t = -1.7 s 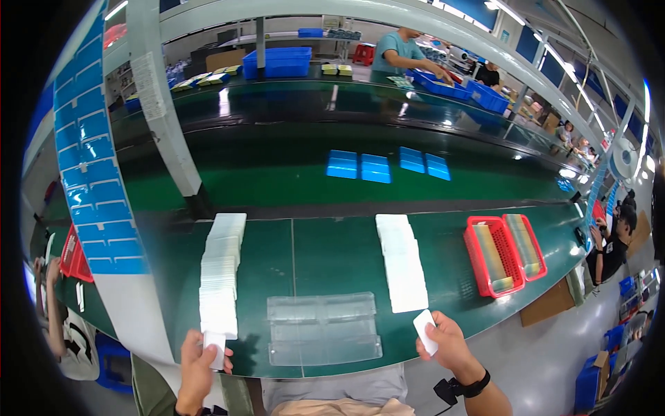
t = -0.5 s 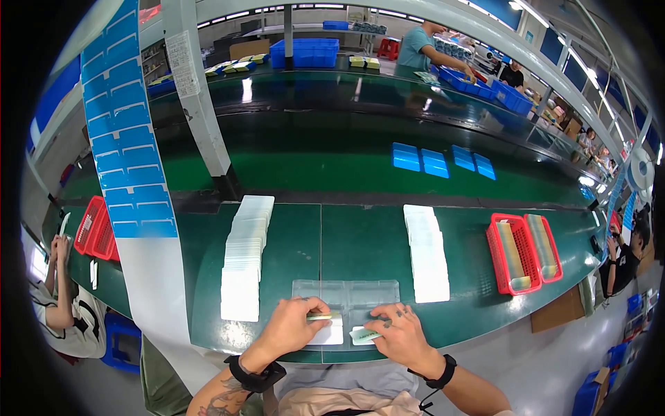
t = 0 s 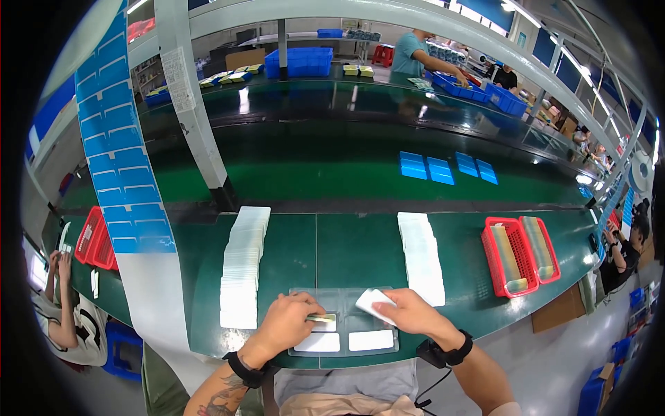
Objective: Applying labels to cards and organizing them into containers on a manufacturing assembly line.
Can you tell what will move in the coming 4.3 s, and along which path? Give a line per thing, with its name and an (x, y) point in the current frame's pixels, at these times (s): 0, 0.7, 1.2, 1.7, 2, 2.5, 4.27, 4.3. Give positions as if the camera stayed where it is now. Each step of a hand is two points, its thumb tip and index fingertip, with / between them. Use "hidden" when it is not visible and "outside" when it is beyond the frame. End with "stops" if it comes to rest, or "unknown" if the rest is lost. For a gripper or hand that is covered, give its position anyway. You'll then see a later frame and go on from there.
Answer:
white card: (320, 317) (319, 306) (328, 301) (318, 299) stops
white card: (375, 305) (375, 301) (367, 294) (359, 296) (366, 299) stops
left hand: (314, 320)/(323, 314) (310, 309)/(317, 303) (320, 302)/(327, 290) (320, 326)/(321, 306) (322, 328)/(322, 307) (327, 336)/(320, 305) (292, 362)/(285, 336) (275, 351)/(266, 326)
right hand: (373, 306)/(373, 308) (368, 312)/(374, 308) (370, 300)/(368, 295) (355, 328)/(356, 305) (367, 330)/(363, 304) (360, 340)/(368, 309) (409, 359)/(407, 341) (425, 351)/(421, 340)

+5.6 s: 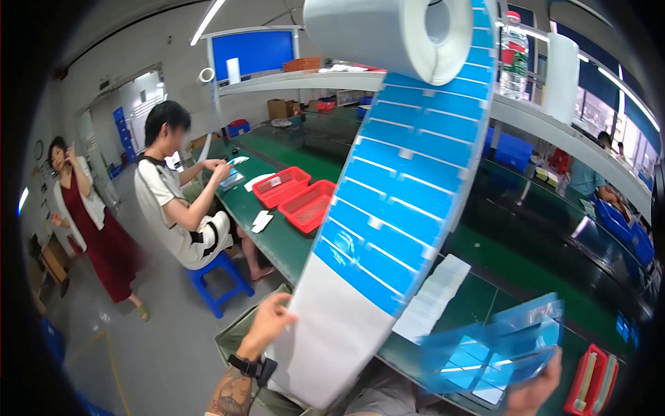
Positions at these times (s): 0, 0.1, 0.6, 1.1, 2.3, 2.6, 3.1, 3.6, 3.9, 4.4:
blue adhesive film sheet: (497, 346) (531, 360) (468, 408) (447, 396) (479, 368) (480, 366) (477, 365) stops
white backing strip with blue labels: (382, 224) (364, 201) (418, 197) stops
left hand: (295, 320)/(292, 302) (282, 299)/(273, 278) (440, 391)/(457, 402) (419, 357)/(436, 368) (448, 341)/(448, 340) (446, 342)/(445, 339) (426, 367)/(427, 367) stops
right hand: (555, 354)/(549, 349) (585, 372)/(583, 346) outside (472, 415)/(468, 413) (503, 384)/(501, 379) (503, 382)/(502, 376) (503, 382)/(499, 380) (509, 372)/(508, 374) stops

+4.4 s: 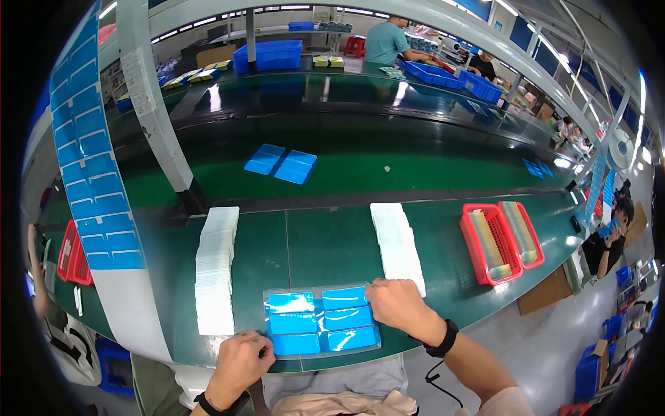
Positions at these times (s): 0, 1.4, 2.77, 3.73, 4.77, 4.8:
blue adhesive film sheet: (320, 321) (323, 322) (321, 320) (309, 336) (316, 337) (316, 337)
left hand: (268, 350)/(267, 348) (289, 343)/(289, 327) (285, 367)/(266, 337) (213, 348)/(275, 342) (202, 353)/(276, 330) (202, 353)/(276, 330)
right hand: (371, 295)/(376, 297) (367, 332)/(354, 318) (374, 297)/(385, 304) outside/(291, 414) outside/(295, 415) outside/(294, 415)

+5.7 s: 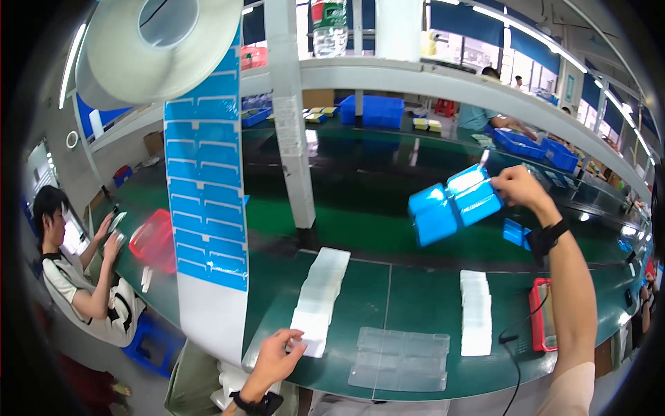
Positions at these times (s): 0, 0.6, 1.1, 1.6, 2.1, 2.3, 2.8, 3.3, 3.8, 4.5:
blue adhesive film sheet: (454, 205) (450, 218) stops
white card: hidden hidden hidden (304, 367) (287, 358) (298, 363) (381, 375) (377, 350) (377, 338) (382, 343)
white card: hidden hidden hidden (469, 360) (493, 361) (473, 368) (415, 377) (427, 353) (437, 340) (423, 345)
left hand: (303, 345)/(300, 334) (309, 352)/(315, 333) (300, 361)/(306, 342) (299, 368)/(295, 362) (286, 347)/(286, 349) (291, 351)/(307, 356) (373, 377)/(380, 373) (373, 349)/(371, 347) (374, 340)/(378, 329) (379, 364)/(381, 343)
right hand: (494, 180)/(499, 190) (487, 349)/(493, 341) (474, 356)/(478, 340) (471, 366)/(477, 362) (490, 360)/(485, 359) (477, 362)/(465, 368) (422, 377)/(419, 373) (432, 353)/(431, 354) (439, 339)/(440, 335) (417, 369)/(426, 351)

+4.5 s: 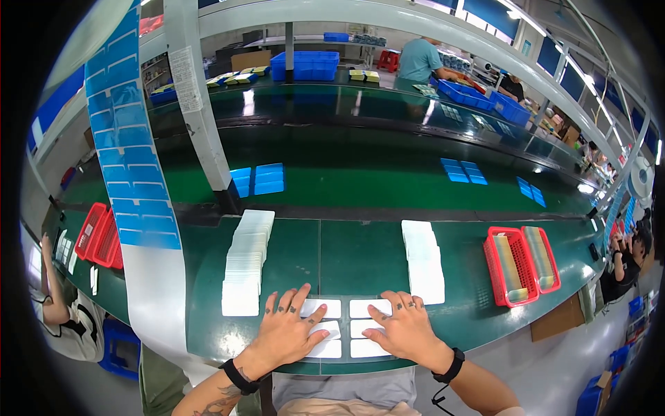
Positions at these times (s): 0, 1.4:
white backing strip with blue labels: (133, 185) (111, 198)
left hand: (323, 332)/(323, 308) (138, 275)/(135, 267)
right hand: (366, 334)/(375, 313) (377, 345)/(379, 325)

